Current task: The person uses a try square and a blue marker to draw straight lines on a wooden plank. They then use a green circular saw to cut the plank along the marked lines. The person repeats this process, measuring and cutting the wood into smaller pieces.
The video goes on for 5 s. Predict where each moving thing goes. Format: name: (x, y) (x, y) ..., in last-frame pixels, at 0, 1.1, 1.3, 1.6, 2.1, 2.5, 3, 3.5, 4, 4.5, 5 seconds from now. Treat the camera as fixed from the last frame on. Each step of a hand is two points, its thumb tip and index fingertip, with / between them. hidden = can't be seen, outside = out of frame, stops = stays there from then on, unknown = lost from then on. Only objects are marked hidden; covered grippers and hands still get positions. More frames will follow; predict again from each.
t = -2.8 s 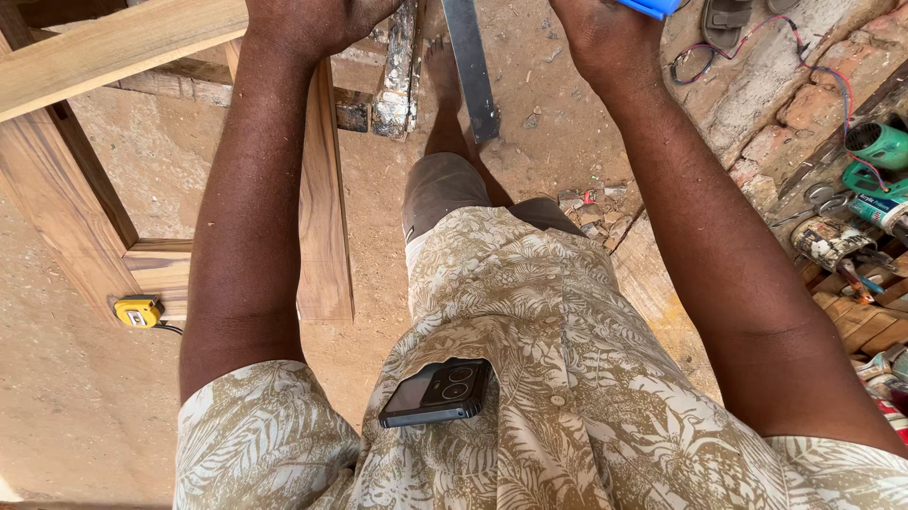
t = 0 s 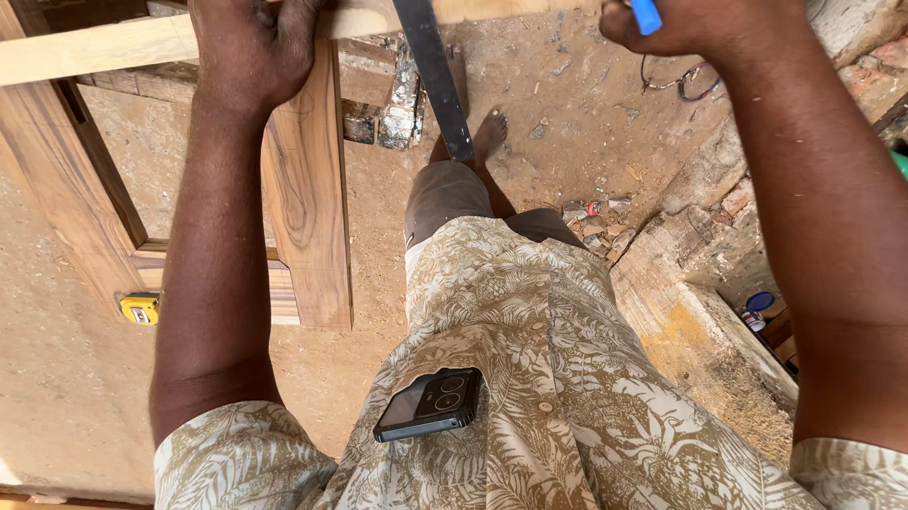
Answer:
long wooden plank: (340, 20) (417, 126) (435, 147) (442, 150) (444, 150) (444, 149) (442, 150) (435, 135) (335, 77) outside outside
metal try square: (428, 57) (478, 34) (485, 44) (489, 36) (492, 37) (490, 35) (490, 35) (490, 43) (503, 54) (444, 81) (314, 170)
blue and white marker: (644, 14) (595, 52) (578, 44) (573, 43) (572, 44) (565, 53) (556, 60) (555, 66) (616, 198) (687, 227) (745, 203)
left hand: outside/(311, 0) (440, 23)/outside (443, 35)/outside (444, 32)/outside (444, 30)/outside (446, 30)/outside (445, 30)/outside (446, 33)/outside (456, 31)/outside (355, 70)/(331, 28) (290, 203)/(266, 204)
right hand: (623, 39)/(618, 11) (565, 26)/(565, 7) (552, 29)/(552, 7) (545, 29)/(545, 11) (541, 30)/(544, 10) (538, 38)/(540, 17) (533, 47)/(535, 23) (537, 53)/(541, 16) (586, 184)/(580, 159) (663, 227)/(663, 214) (723, 215)/(715, 201)

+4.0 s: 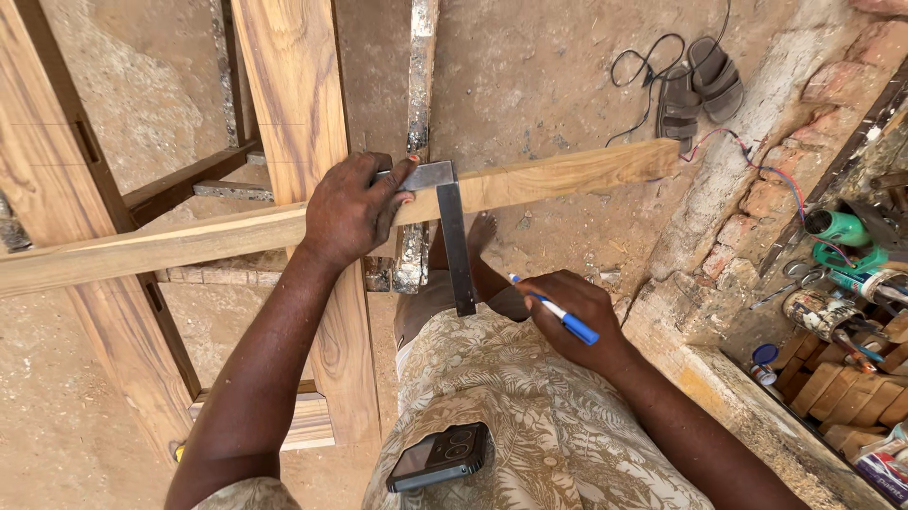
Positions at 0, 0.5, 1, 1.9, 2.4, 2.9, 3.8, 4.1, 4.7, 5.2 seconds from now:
long wooden plank: (333, 217) (271, 147) (271, 147) (271, 147) (271, 147) (271, 147) (271, 147) (209, 164) (313, 161) (356, 175)
metal try square: (450, 210) (473, 346) (334, 326) (266, 508) stops
blue and white marker: (556, 310) (645, 314) (689, 290) (705, 322) (716, 345) (489, 239) (352, 249) (296, 220) (409, 189) (467, 196)
green circular saw: (846, 238) (846, 238) (846, 238) (846, 238) (846, 238) (846, 238) (831, 218) (901, 254) (693, 389) (627, 340)
left hand: (411, 198)/(410, 164) (337, 237)/(317, 212) (299, 324)/(280, 327) (266, 294)/(212, 299) (718, 350)/(722, 326) (512, 251)/(497, 233) (374, 248)/(359, 243) (352, 228)/(321, 176) (456, 226)/(439, 195) (499, 238)/(490, 213)
right hand: (531, 300)/(522, 282) (624, 316)/(622, 304) (672, 302)/(664, 289) outside (725, 367)/(732, 358) (849, 261)/(835, 260) (881, 224)/(878, 219) outside (733, 431)/(733, 411) (667, 354)/(668, 348)

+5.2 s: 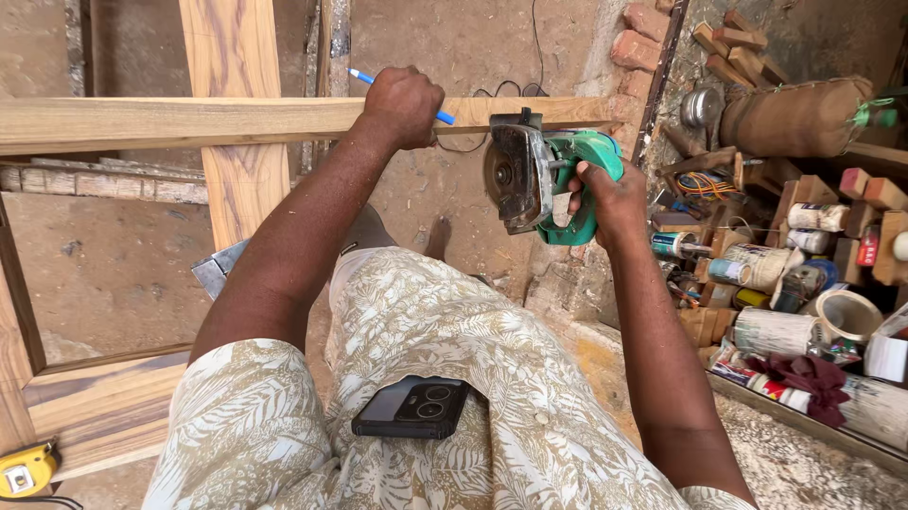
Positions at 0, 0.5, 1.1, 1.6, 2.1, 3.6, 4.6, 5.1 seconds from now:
long wooden plank: (270, 120) (273, 134) (283, 138) (288, 136) (291, 141) (263, 151) (260, 170) (211, 146)
blue and white marker: (402, 96) (409, 101) (409, 105) (411, 106) (410, 109) (414, 118) (409, 130) (401, 106)
green circular saw: (550, 177) (550, 166) (546, 167) (545, 167) (543, 164) (539, 158) (535, 147) (572, 139)
left hand: (428, 141)/(421, 114) (426, 146)/(425, 124) (424, 146)/(423, 123) (425, 146)/(424, 122) (427, 148)/(426, 126) (426, 151)/(423, 137) (422, 161)/(420, 149) (421, 141)/(416, 121)
right hand: (582, 168)/(581, 171) (586, 153)/(584, 157) (582, 150)/(578, 154) (578, 152)/(576, 155) (580, 150)/(576, 154) (576, 144)/(572, 148) (568, 132)/(564, 136) (621, 136)/(613, 138)

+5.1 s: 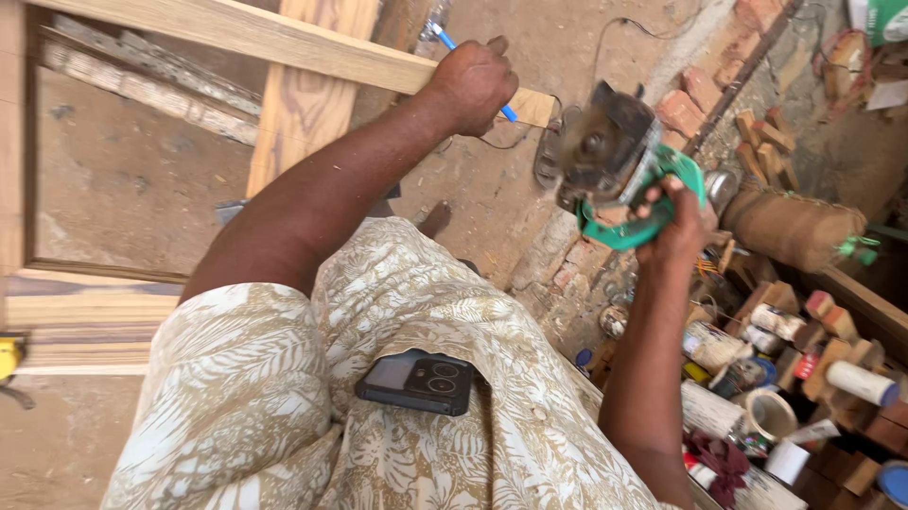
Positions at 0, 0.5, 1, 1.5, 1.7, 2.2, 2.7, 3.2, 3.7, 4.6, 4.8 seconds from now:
long wooden plank: (270, 38) outside outside outside outside outside outside outside outside outside outside
blue and white marker: (474, 72) outside (235, 17) (281, 62) (298, 78) (338, 118) (379, 153) (467, 174) (508, 205) (433, 165) (356, 140)
green circular saw: (627, 167) (648, 254) (647, 308) (639, 286) (619, 271) (591, 275) (621, 268) stops
left hand: (480, 115)/(484, 93) outside (255, 37)/(263, 20) (333, 88)/(332, 80) (344, 99)/(339, 91) (346, 130)/(338, 124) (391, 171)/(374, 168) (490, 178)/(489, 181) outside outside (197, 15)/outside
right hand: (674, 181)/(665, 180) (660, 301)/(650, 297) (585, 338)/(581, 336) (565, 303)/(567, 298) (552, 288)/(554, 283) (542, 305)/(545, 291) (547, 297)/(536, 284) (459, 208)/(462, 187) (495, 208)/(494, 211) (447, 178)/(434, 157) (369, 151)/(360, 115)

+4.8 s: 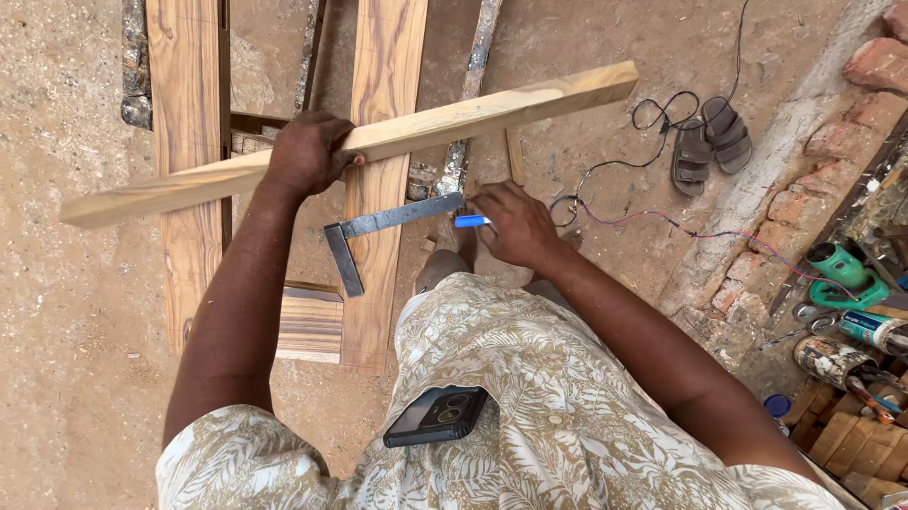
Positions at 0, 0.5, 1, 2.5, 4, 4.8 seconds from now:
long wooden plank: (355, 144) (374, 137) (392, 151) (358, 145) (346, 151) (343, 150)
metal try square: (376, 222) (375, 229) (451, 135) (481, 128) (468, 144) (467, 145)
blue and white marker: (475, 221) (441, 231) (494, 215) hidden (553, 155) hidden
left hand: (361, 161)/(349, 133) (361, 164)/(346, 150) (400, 154)/(389, 127) (430, 109)/(425, 77) (414, 109)/(407, 102) (411, 108)/(406, 105)
right hand: (487, 227)/(475, 201) (439, 235)/(439, 228) (481, 221)/(491, 205) unknown

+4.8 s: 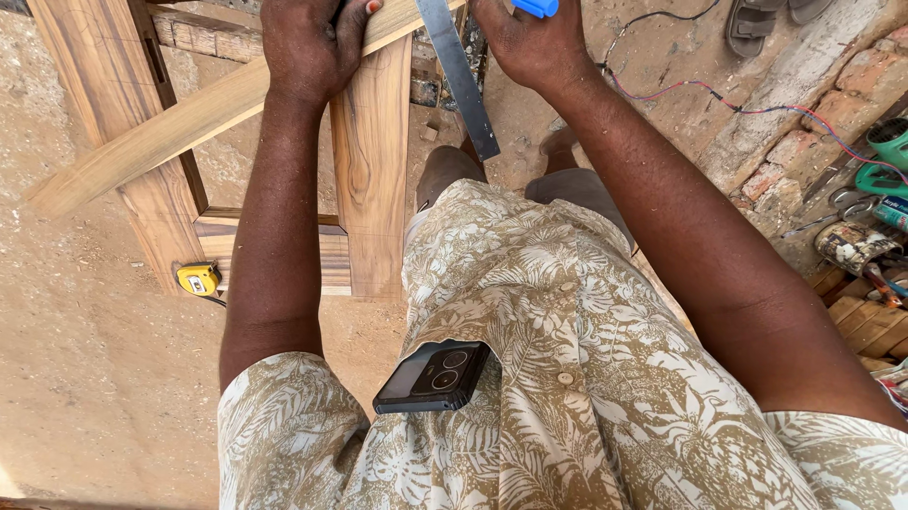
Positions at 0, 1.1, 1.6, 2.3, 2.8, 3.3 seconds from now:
long wooden plank: (284, 82) (301, 63) (301, 60) (303, 59) (315, 60) (340, 49)
metal try square: (450, 57) (497, 39) (490, 32) (486, 28) outside (670, 38)
blue and white marker: hidden (609, 56) outside (556, 28) (581, 41) (680, 84)
left hand: (368, 0)/outside outside outside outside outside (372, 68)/(335, 9)

